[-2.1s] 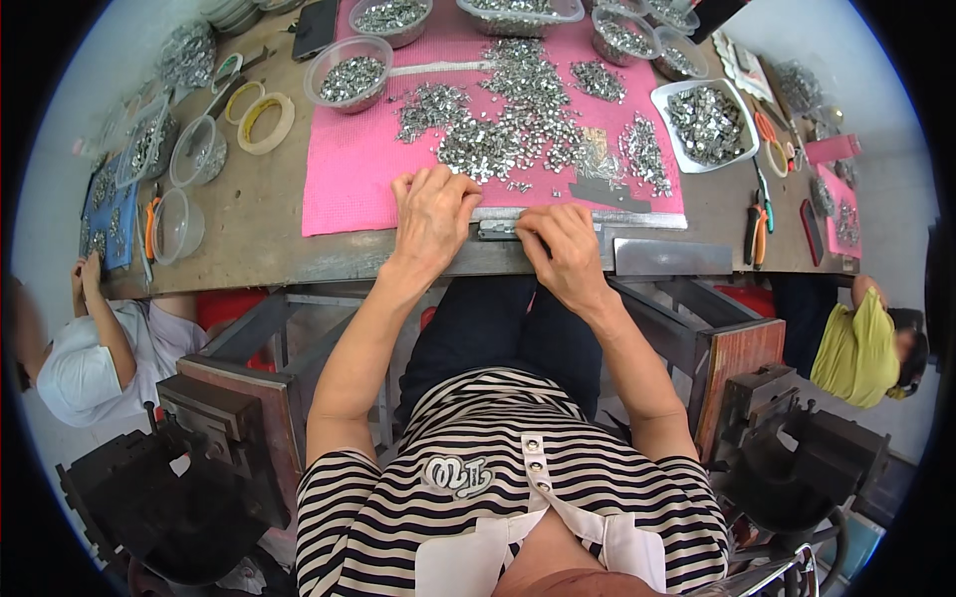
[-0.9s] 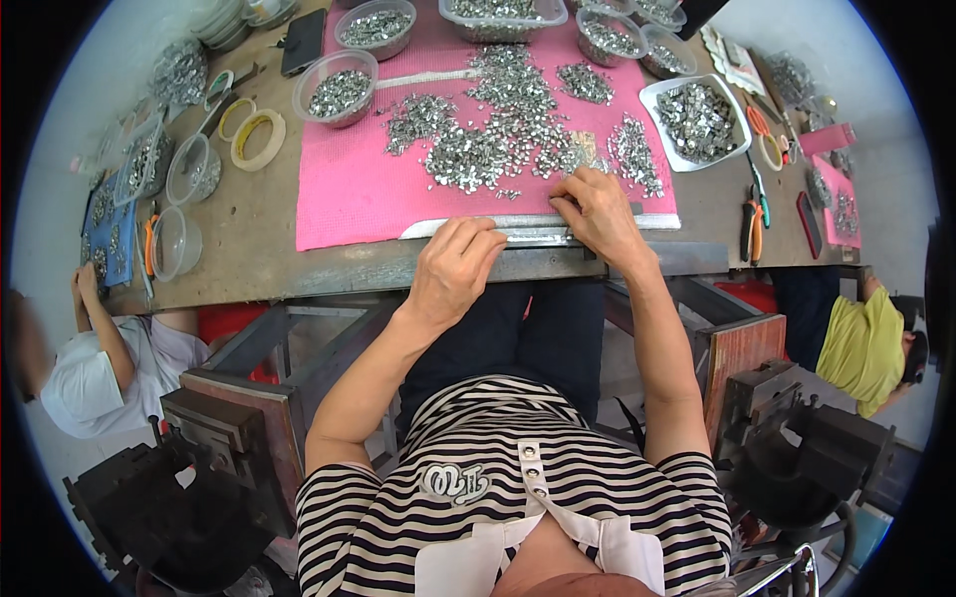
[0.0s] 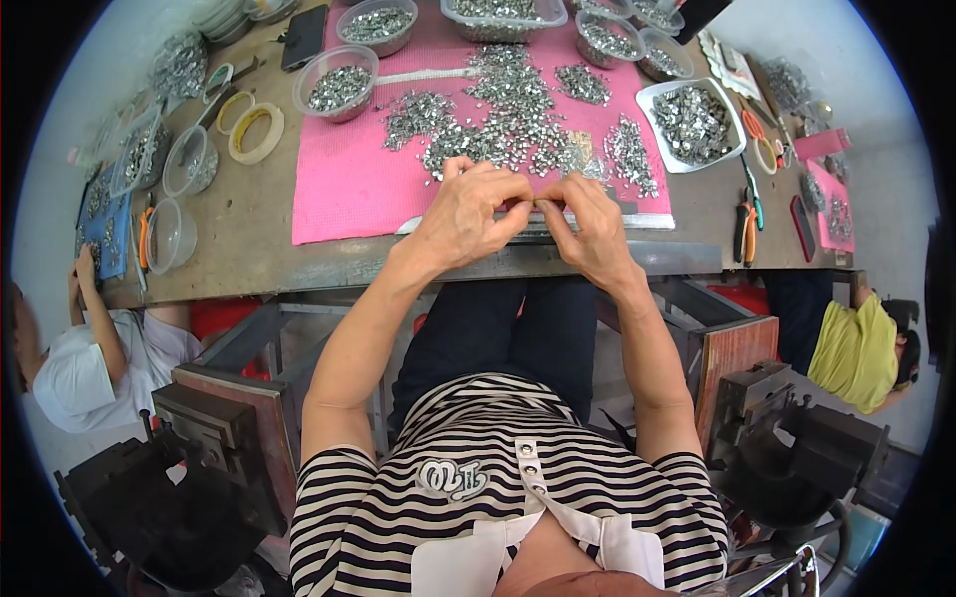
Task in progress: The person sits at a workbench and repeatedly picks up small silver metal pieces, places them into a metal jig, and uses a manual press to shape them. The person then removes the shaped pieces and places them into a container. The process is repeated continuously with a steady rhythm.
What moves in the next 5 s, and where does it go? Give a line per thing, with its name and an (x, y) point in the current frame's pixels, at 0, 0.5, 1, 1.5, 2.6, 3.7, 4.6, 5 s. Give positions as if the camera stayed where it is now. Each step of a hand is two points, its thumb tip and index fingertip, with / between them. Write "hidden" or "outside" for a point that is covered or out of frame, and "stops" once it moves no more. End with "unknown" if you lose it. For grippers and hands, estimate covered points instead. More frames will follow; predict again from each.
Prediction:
left hand: (526, 206)/(523, 203) (456, 213)/(447, 213) (452, 206)/(448, 202) (452, 211)/(449, 206) (507, 235)/(507, 225) (498, 195)/(491, 184) stops
right hand: (547, 205)/(546, 197) (520, 235)/(522, 228) (519, 244)/(516, 234) (526, 189)/(531, 184) (529, 235)/(533, 228) (533, 198)/(538, 193) (544, 215)/(546, 207) (539, 234)/(543, 229)

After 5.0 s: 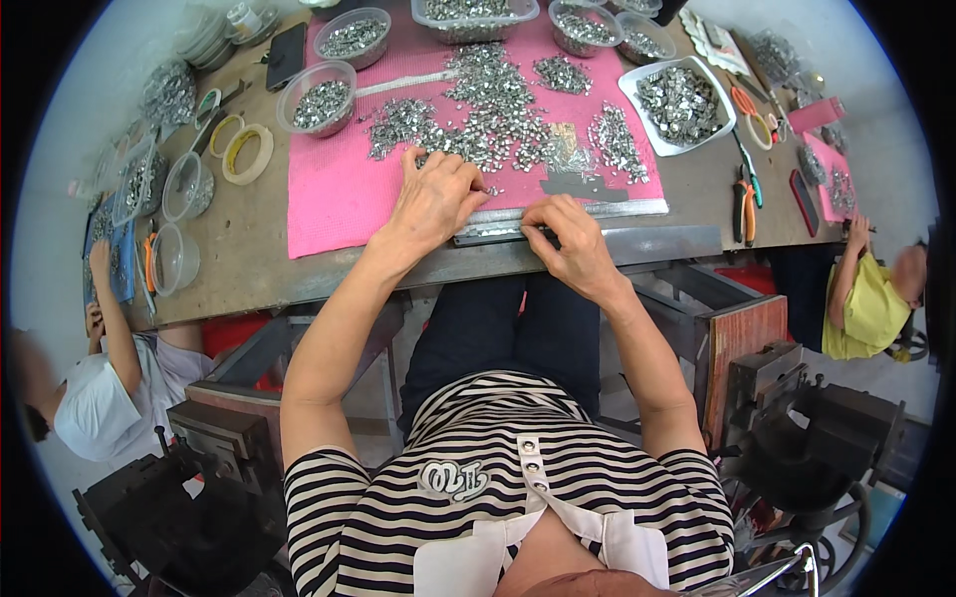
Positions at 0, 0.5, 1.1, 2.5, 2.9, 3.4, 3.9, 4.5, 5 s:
dark metal jig: (512, 233) (512, 233) (512, 233) (512, 233) (512, 233) (512, 233) (544, 232) (547, 232) (515, 233)
long silver metal bar: (503, 228) (503, 228) (503, 228) (503, 228) (503, 228) (503, 228) (544, 228) (548, 226) (511, 227)
left hand: (479, 193)/(475, 186) (475, 187)/(474, 180) (506, 227)/(506, 221) (492, 221)/(490, 210) (489, 192)/(485, 185) (487, 195)/(482, 190) (523, 225)/(524, 219) (527, 236)/(529, 224) (459, 252)/(444, 215)
right hand: (528, 230)/(531, 224) (502, 190)/(504, 181) (533, 195)/(538, 189) (532, 229)/(537, 223) (534, 230)/(540, 224) (536, 234)/(535, 224) (587, 205)/(586, 198) (585, 206)/(584, 197) (567, 258)/(566, 208)

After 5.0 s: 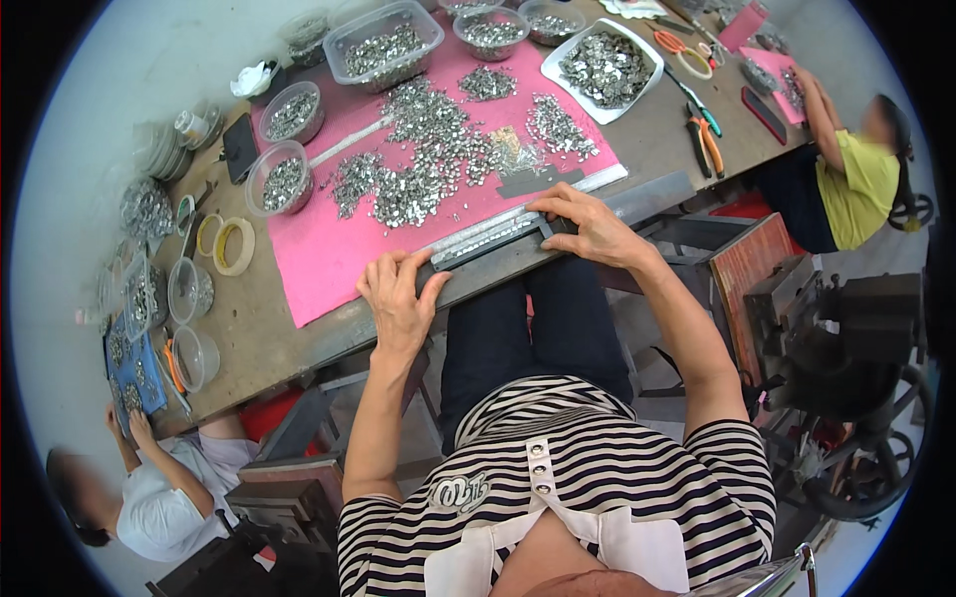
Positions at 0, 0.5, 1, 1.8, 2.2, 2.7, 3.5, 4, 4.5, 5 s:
dark metal jig: (490, 243) (616, 264) (796, 314) (802, 310) (798, 309) (798, 309) (796, 308) (792, 299) (798, 317) (664, 245)
long silver metal bar: (485, 239) (631, 264) (807, 311) (813, 313) (807, 309) (806, 310) (801, 309) (795, 299) (803, 316) (659, 241)
black press handwheel: (860, 445) (860, 445) (860, 445) (860, 445) (871, 444) (866, 452) (870, 439) (876, 434) (882, 427) (871, 425)
left hand: (447, 277)/(422, 248) (514, 248)/(518, 225) (762, 260)/(771, 253) (774, 329)/(788, 284) (767, 344)/(790, 290) (774, 346)/(798, 295) (773, 342)/(795, 290) (803, 274)/(818, 267) (781, 309)/(791, 296) (632, 255)/(632, 230)
right hand: (546, 249)/(529, 204) (626, 297)/(641, 252) (764, 346)/(786, 342) (822, 509)/(825, 516) (867, 491)/(859, 502) unknown

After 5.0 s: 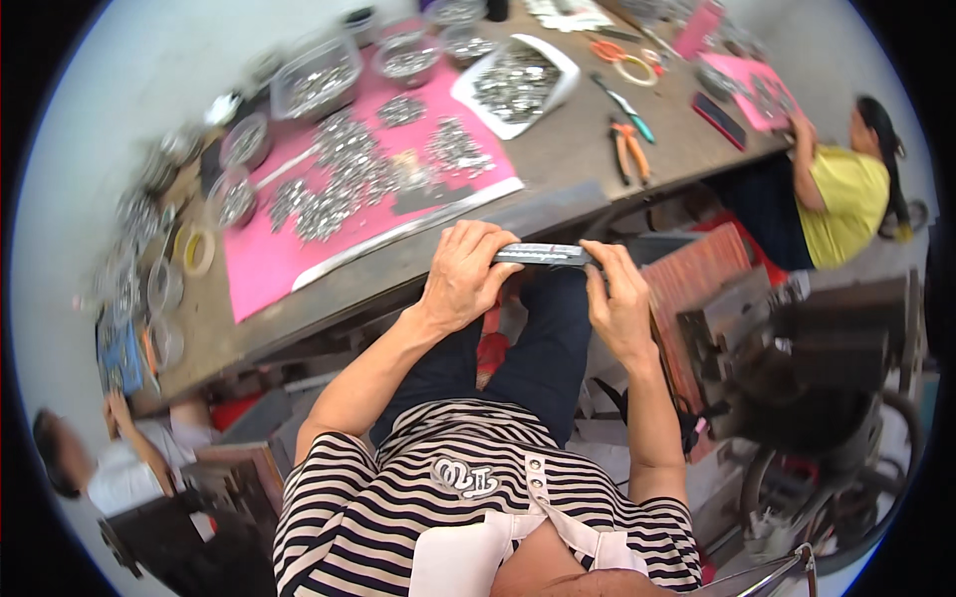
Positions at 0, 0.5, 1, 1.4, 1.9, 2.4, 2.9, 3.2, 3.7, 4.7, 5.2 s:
dark metal jig: (541, 257) (423, 243) (426, 238) (405, 247) (403, 244) (408, 243) (409, 245) (408, 244) (416, 238) stops
long silver metal bar: (538, 252) (422, 240) (364, 272) (323, 298) stops
left hand: (518, 268)/(515, 243) (400, 260)/(391, 236) (409, 256)/(398, 237) (313, 307)/(312, 285) (388, 272)/(364, 240) (393, 270)/(366, 239) (391, 272)/(374, 247) (389, 271)/(372, 247) (424, 195)/(425, 181) (426, 203)/(425, 198) (432, 211)/(433, 205)
right hand: (590, 268)/(588, 242) (454, 252)/(448, 215) (439, 252)/(446, 204) (436, 248)/(444, 210) (440, 236)/(441, 213) (463, 162)/(452, 153) (454, 201)/(464, 196) (457, 199)/(463, 196) (478, 195)/(480, 193) (489, 198)/(485, 192) (490, 197)/(493, 192)

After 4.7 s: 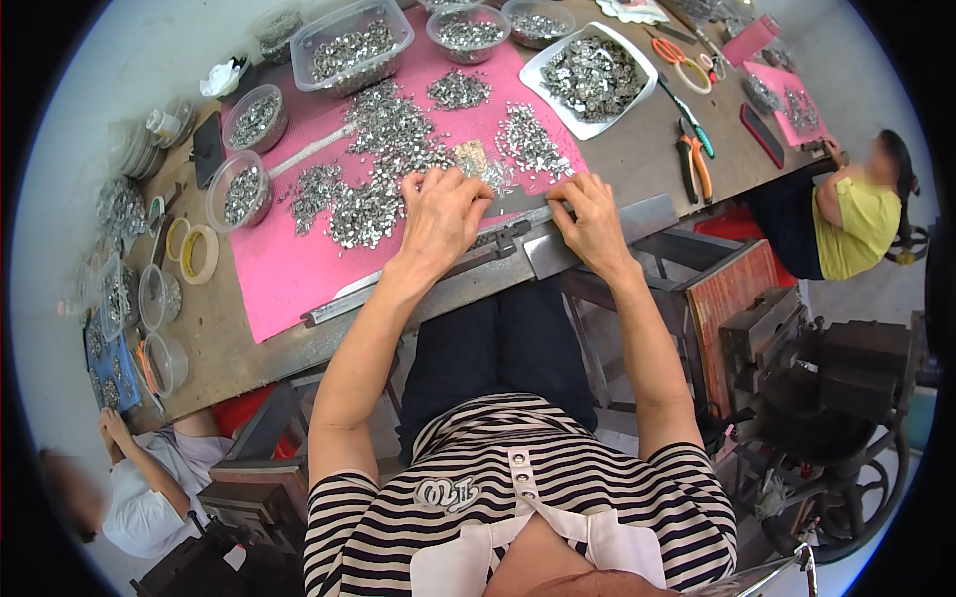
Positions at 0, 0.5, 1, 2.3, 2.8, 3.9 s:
left hand: (487, 204)/(487, 199) (492, 213)/(493, 206) (496, 213)/(492, 208) (473, 245)/(471, 237) (474, 250)/(472, 241) (458, 241)/(450, 241)
right hand: (555, 203)/(552, 196) (557, 201)/(562, 197) (560, 199)/(566, 196) (506, 239)/(511, 233) (527, 210)/(524, 202) (483, 247)/(484, 241)

